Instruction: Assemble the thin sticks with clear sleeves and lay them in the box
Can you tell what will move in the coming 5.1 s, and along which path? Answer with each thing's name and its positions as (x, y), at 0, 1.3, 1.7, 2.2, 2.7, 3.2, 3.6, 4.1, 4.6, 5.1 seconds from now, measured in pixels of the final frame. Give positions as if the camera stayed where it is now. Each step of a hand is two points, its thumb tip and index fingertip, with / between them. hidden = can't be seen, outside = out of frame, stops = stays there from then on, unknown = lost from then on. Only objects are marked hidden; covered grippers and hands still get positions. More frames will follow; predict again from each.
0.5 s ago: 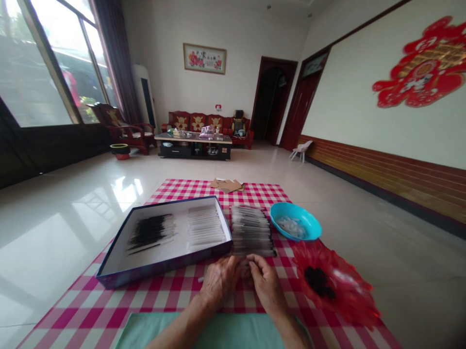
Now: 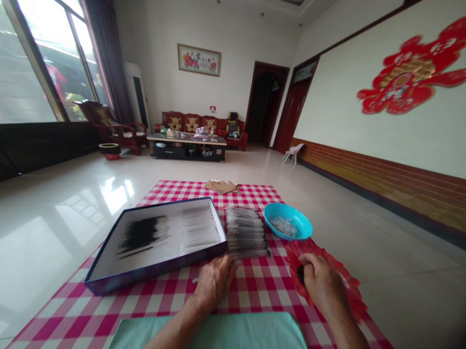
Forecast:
clear pen barrel: (216, 273) (213, 268) (216, 271) (212, 271) (123, 239) (125, 241) (210, 276) (224, 259) (237, 264) (238, 265)
thin black pen refill: hidden (257, 256) (250, 265) (246, 259) (152, 228) hidden hidden hidden hidden hidden
left hand: (233, 265)/(233, 267) (234, 265)/(234, 267) (238, 272)/(242, 270) (236, 270)/(240, 267) (156, 233)/(153, 238) (160, 238)/(156, 242) (235, 276)/(237, 274) (222, 242)/(225, 239) (227, 263)/(224, 267) (237, 268)/(242, 265)
right hand: (309, 262)/(300, 259) (289, 255)/(288, 254) (263, 262)/(260, 262) (244, 267)/(242, 266) (245, 267)/(241, 266) (245, 268)/(240, 267) (248, 265)/(242, 263) (253, 260)/(241, 262) (254, 259)/(250, 258) (250, 259)/(246, 260)

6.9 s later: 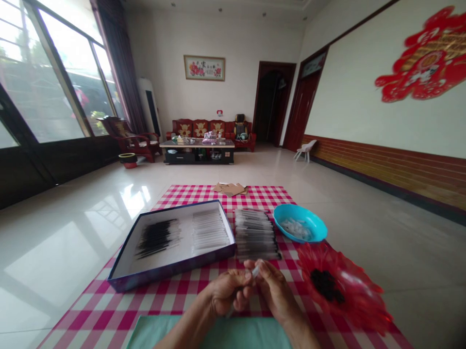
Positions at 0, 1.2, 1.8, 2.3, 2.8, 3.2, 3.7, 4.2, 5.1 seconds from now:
clear pen barrel: (244, 289) (250, 275) (251, 272) (249, 282) (248, 286) (251, 276) (251, 282) (247, 288) (250, 289)
left hand: (254, 275)/(249, 286) (258, 275)/(252, 278) (253, 270)/(251, 281) (253, 272)/(254, 285) (254, 275)/(251, 289) (258, 275)/(252, 282) (254, 273)/(255, 289) (253, 276)/(253, 289) (255, 278)/(260, 288)

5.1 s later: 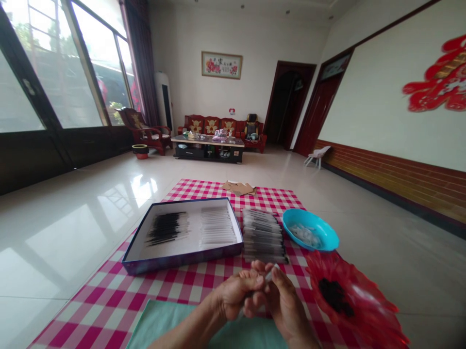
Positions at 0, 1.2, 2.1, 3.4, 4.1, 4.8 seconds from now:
clear pen barrel: (258, 289) (249, 269) (249, 270) (218, 237) hidden hidden
clear pen barrel: hidden hidden hidden (264, 261) (256, 262) (248, 266)
small clear end cap: (275, 269) (273, 256) hidden hidden hidden hidden
left hand: (263, 278)/(268, 290) (252, 263)/(251, 274) (249, 268)/(254, 270) (227, 242)/(229, 239) (247, 267)/(251, 269) (249, 275)/(256, 273)
right hand: (275, 269)/(267, 267) (274, 259)/(268, 254) (271, 259)/(269, 252) (260, 269)/(253, 265) (268, 268)/(265, 258) (260, 273)/(256, 264)

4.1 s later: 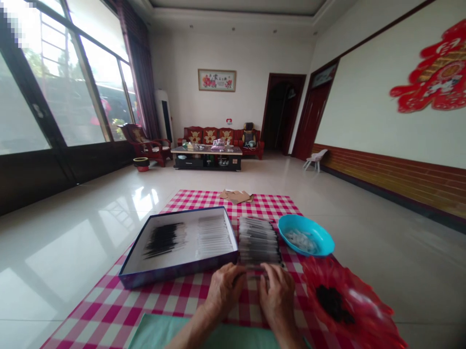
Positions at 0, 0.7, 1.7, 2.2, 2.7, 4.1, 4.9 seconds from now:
clear pen barrel: (251, 270) (244, 274) (232, 285) (230, 285) (230, 285) (226, 282) (226, 282)
left hand: (241, 275)/(246, 278) (244, 284)/(251, 282) (243, 281)/(246, 285) (246, 279)/(243, 288) (245, 278)/(242, 284) stops
right hand: (264, 276)/(261, 266) (255, 281)/(251, 272) (258, 272)/(255, 277) (256, 273)/(255, 279) (255, 273)/(253, 276) stops

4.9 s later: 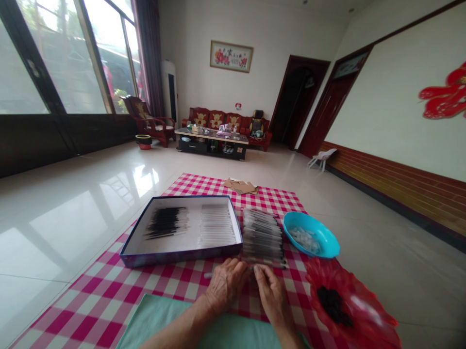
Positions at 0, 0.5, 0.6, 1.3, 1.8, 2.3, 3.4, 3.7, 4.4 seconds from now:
clear pen barrel: (228, 272) (228, 273) (228, 273) (227, 273) (228, 272) (229, 272) (222, 274) (222, 274) (213, 274)
thin black pen refill: hidden hidden hidden hidden hidden hidden (266, 274) (264, 274) (257, 269)
left hand: (247, 272)/(245, 276) (247, 271)/(246, 276) (247, 271)/(246, 276) (245, 268)/(246, 270) (246, 268)/(246, 271) (248, 273)/(250, 273) (247, 273)/(253, 270) (252, 277)/(254, 277) (242, 274)/(242, 277)
right hand: (257, 268)/(253, 268) (256, 268)/(252, 268) (256, 268)/(252, 268) (259, 270)/(257, 267) (324, 284)/(319, 280) (269, 271)/(263, 263) (296, 270)/(291, 269) (286, 270)/(282, 269) (274, 269)/(272, 261)

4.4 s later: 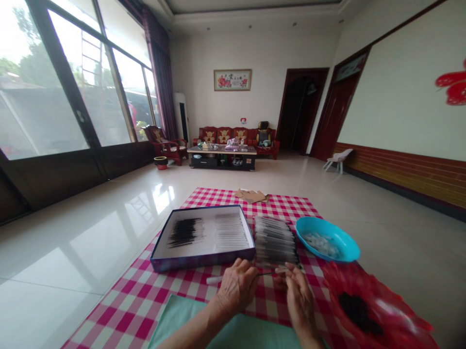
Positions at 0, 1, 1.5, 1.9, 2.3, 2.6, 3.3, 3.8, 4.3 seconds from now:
clear pen barrel: (229, 277) (170, 232) (227, 280) (235, 279) (242, 268) (256, 261) (266, 273) stops
thin black pen refill: (271, 272) (185, 225) hidden hidden hidden hidden hidden hidden hidden
left hand: (256, 276)/(256, 280) (189, 230)/(187, 228) (248, 274)/(256, 259) (255, 278)/(262, 263) (260, 280)/(267, 268) (252, 264)/(255, 258) (266, 274)/(268, 277) stops
right hand: (287, 271)/(286, 265) (282, 270)/(279, 266) (282, 276)/(277, 266) (270, 278)/(263, 268) (265, 276)/(264, 274) (273, 275)/(271, 273) (277, 270)/(274, 269) (278, 271)/(275, 268) (279, 267)/(276, 261)

